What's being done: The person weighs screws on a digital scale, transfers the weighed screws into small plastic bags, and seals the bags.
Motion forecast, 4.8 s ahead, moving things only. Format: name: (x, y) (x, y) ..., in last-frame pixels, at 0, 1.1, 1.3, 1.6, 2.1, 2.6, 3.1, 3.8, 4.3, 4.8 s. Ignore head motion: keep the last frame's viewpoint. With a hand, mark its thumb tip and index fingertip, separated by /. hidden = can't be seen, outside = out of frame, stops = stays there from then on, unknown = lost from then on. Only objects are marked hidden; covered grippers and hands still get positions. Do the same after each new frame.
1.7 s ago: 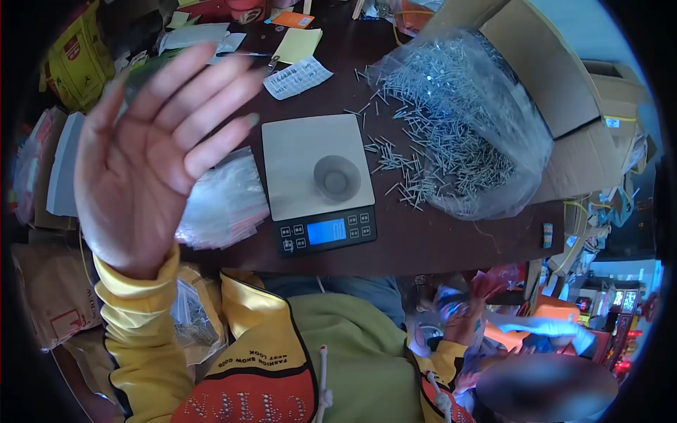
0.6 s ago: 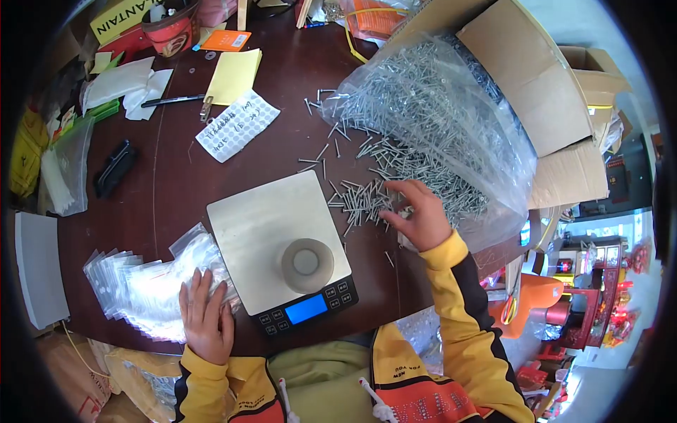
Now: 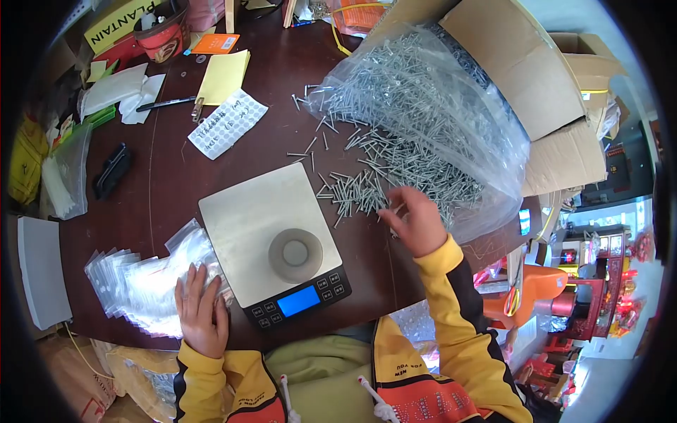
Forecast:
small clear zip bag: hidden hidden hidden hidden hidden hidden hidden (222, 276) (221, 293) (267, 345)
bunch of silver screws: hidden hidden (355, 194) (350, 193) (394, 176) (372, 225) (322, 266) stops
left hand: (212, 301)/(214, 280) (205, 310)/(209, 283) (212, 313)/(215, 287) (224, 317)/(230, 293) (250, 312)/(252, 285) (238, 307)/(237, 278) (234, 309)/(229, 279) (216, 300)/(222, 289) (212, 304)/(215, 294) (270, 351)/(265, 353)
right hand: (383, 215)/(390, 203) (359, 219)/(371, 201) (355, 219)/(372, 176) (348, 204)/(350, 179) (388, 187)/(385, 171) (373, 234)/(365, 218) (349, 265)/(344, 255) (388, 235)/(396, 234) (377, 205)/(384, 192) (381, 278)/(378, 255)

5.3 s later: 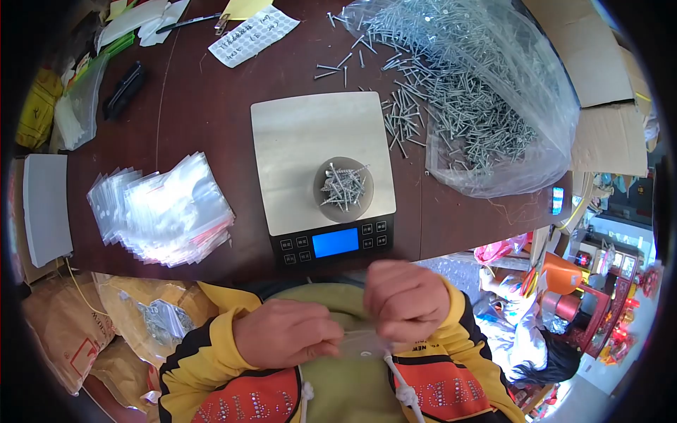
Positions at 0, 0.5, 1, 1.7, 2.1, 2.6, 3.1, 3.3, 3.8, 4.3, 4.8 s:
small clear zip bag: (360, 344) (344, 345) (311, 305) (249, 282) (243, 282) (206, 246) (228, 217) (226, 220) (227, 228) (226, 229) (218, 236)
single silver screw: hidden hidden hidden hidden (422, 107) (443, 115) (438, 138) (434, 135) hidden hidden hidden
left hand: (336, 352)/(329, 346) (330, 366)/(322, 360) (341, 312)/(335, 280) (286, 281)/(268, 261) (274, 280)/(260, 262) (221, 234)/(209, 223) (237, 208)/(227, 197) (239, 209)/(226, 190) (240, 212)/(228, 198) (236, 214)/(227, 198) unknown
right hand: (364, 345)/(385, 328) (364, 356)/(365, 353) (348, 318)/(342, 307) (412, 156)/(422, 121) (416, 111)/(418, 103) (440, 122)/(442, 112) (439, 143)/(437, 133) (433, 143)/(432, 131) (350, 194)/(349, 173) (362, 181)/(358, 170) (370, 188)/(366, 173)

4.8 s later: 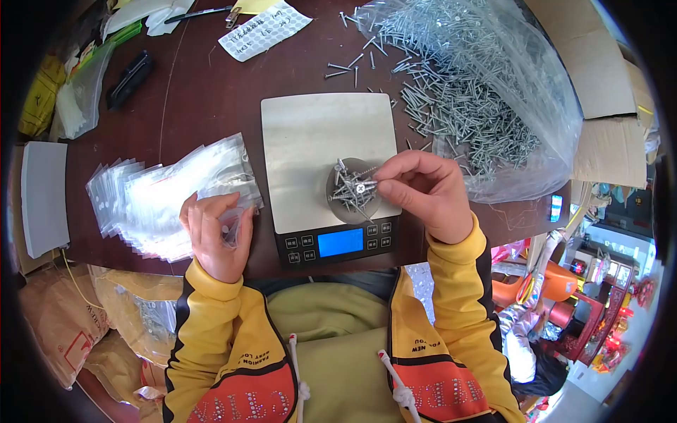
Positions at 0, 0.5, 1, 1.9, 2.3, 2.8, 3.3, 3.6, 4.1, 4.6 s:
small translucent gray cup: (354, 190) (354, 190) (354, 190) (360, 164) stops
small clear zip bag: (222, 232) (213, 238) (261, 253) (303, 228) (330, 261) (338, 272) (330, 286) (331, 305) (311, 291) (136, 335)
bunch of silver screws: (352, 188) (352, 188) (352, 188) (299, 231) (325, 269) (339, 275) (330, 290) (323, 292) (311, 295) (141, 337)
right hand: (381, 189)/(378, 174) (459, 146)/(466, 125) (346, 228)/(368, 154) (351, 202)/(369, 134) (363, 289)/(357, 291) (358, 269)/(364, 260) (352, 295)/(347, 295) (339, 315)/(335, 314) (346, 312)/(346, 317) (445, 186)/(448, 181)

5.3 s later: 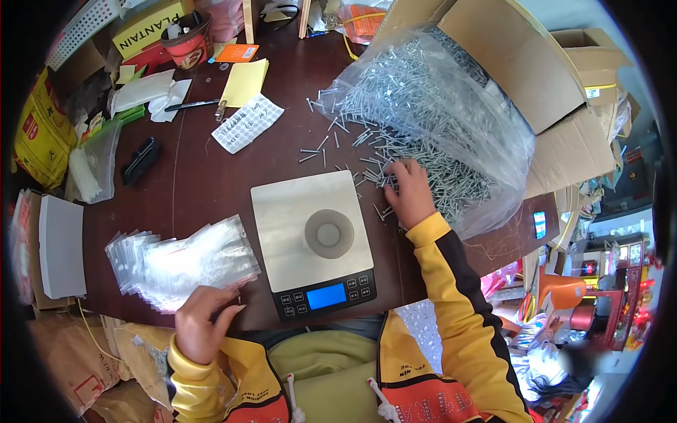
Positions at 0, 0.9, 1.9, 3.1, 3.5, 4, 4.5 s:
small clear zip bag: hidden (238, 265) (334, 367) (302, 343) (284, 321) (285, 280) (293, 265)
bunch of silver screws: (389, 177) (368, 210) (322, 233) (322, 233) (322, 233) (328, 240) hidden
left hand: (237, 308)/(228, 298) (234, 283)/(233, 278) (327, 383)/(323, 370) (299, 366)/(290, 359) (287, 339)/(283, 337) (284, 298)/(282, 293) (293, 289)/(298, 282)
right hand: (388, 188)/(388, 169) (380, 205)/(369, 196) (337, 366)/(342, 360) (389, 213)/(394, 208) (346, 240)/(348, 196) (339, 266)/(324, 222) (344, 264)/(321, 217)

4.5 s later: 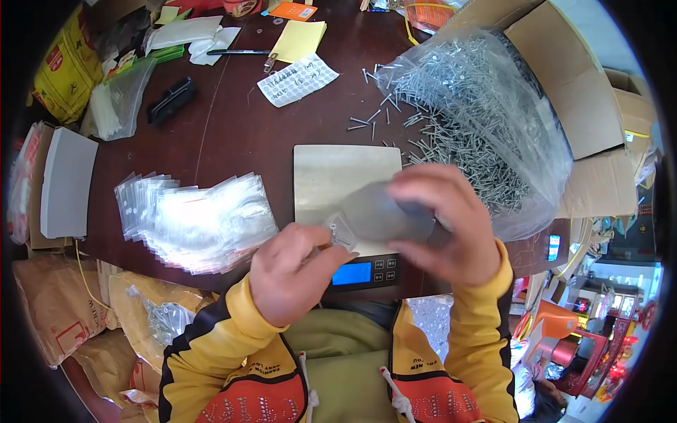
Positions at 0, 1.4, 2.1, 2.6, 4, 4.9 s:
small translucent gray cup: (385, 214) (354, 193) stops
small clear zip bag: (338, 234) (342, 284) hidden hidden hidden hidden
small clear zip bag: hidden hidden hidden (265, 216) (273, 219) (269, 267)
bunch of silver screws: hidden hidden hidden (437, 161) (353, 195) (353, 195)
small pinch of silver screws: hidden hidden hidden hidden (413, 177) (395, 180)
left hand: (332, 260)/(342, 254) (302, 296)/(307, 297) (222, 295)/(220, 278) (254, 249)/(265, 237) (247, 246)/(259, 234) (261, 260)/(256, 257)
right hand: (397, 242)/(395, 185) (363, 305)/(381, 292) (451, 161)/(465, 148) (422, 170)/(444, 152) (411, 182)/(405, 164) (396, 186)/(389, 174)

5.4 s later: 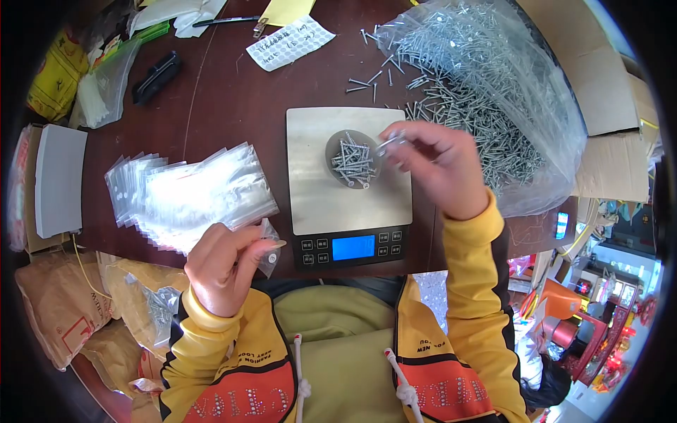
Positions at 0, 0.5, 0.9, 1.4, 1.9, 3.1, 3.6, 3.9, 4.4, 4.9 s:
small translucent gray cup: (352, 159) (352, 159) (352, 159) (352, 159) (352, 159) (352, 159) (386, 184) (360, 193) (361, 153) (361, 153)
small clear zip bag: (269, 247) (302, 255) (310, 254) (350, 292) (340, 274) (286, 210) (334, 197) (325, 201) (320, 223) (319, 295)
bunch of silver screws: (352, 161) (352, 161) (352, 161) (352, 161) (352, 161) (352, 161) (386, 186) (358, 204) (315, 230) (312, 300)
left hand: (264, 240)/(255, 236) (296, 252)/(293, 232) (308, 251)/(307, 229) (355, 302)/(354, 277) (325, 305)/(307, 303) (279, 243)/(279, 236) (321, 233)/(327, 224) (323, 225)/(336, 213) (281, 244)/(287, 242) (323, 310)/(329, 291)
right hand: (392, 149)/(385, 136) (360, 150)/(364, 143) (377, 152)/(384, 141) (359, 287)/(358, 264) (392, 211)/(397, 206) (379, 190)/(389, 119) (376, 213)/(350, 161) (370, 213)/(334, 168) (357, 235)/(356, 194) (354, 291)/(359, 294)

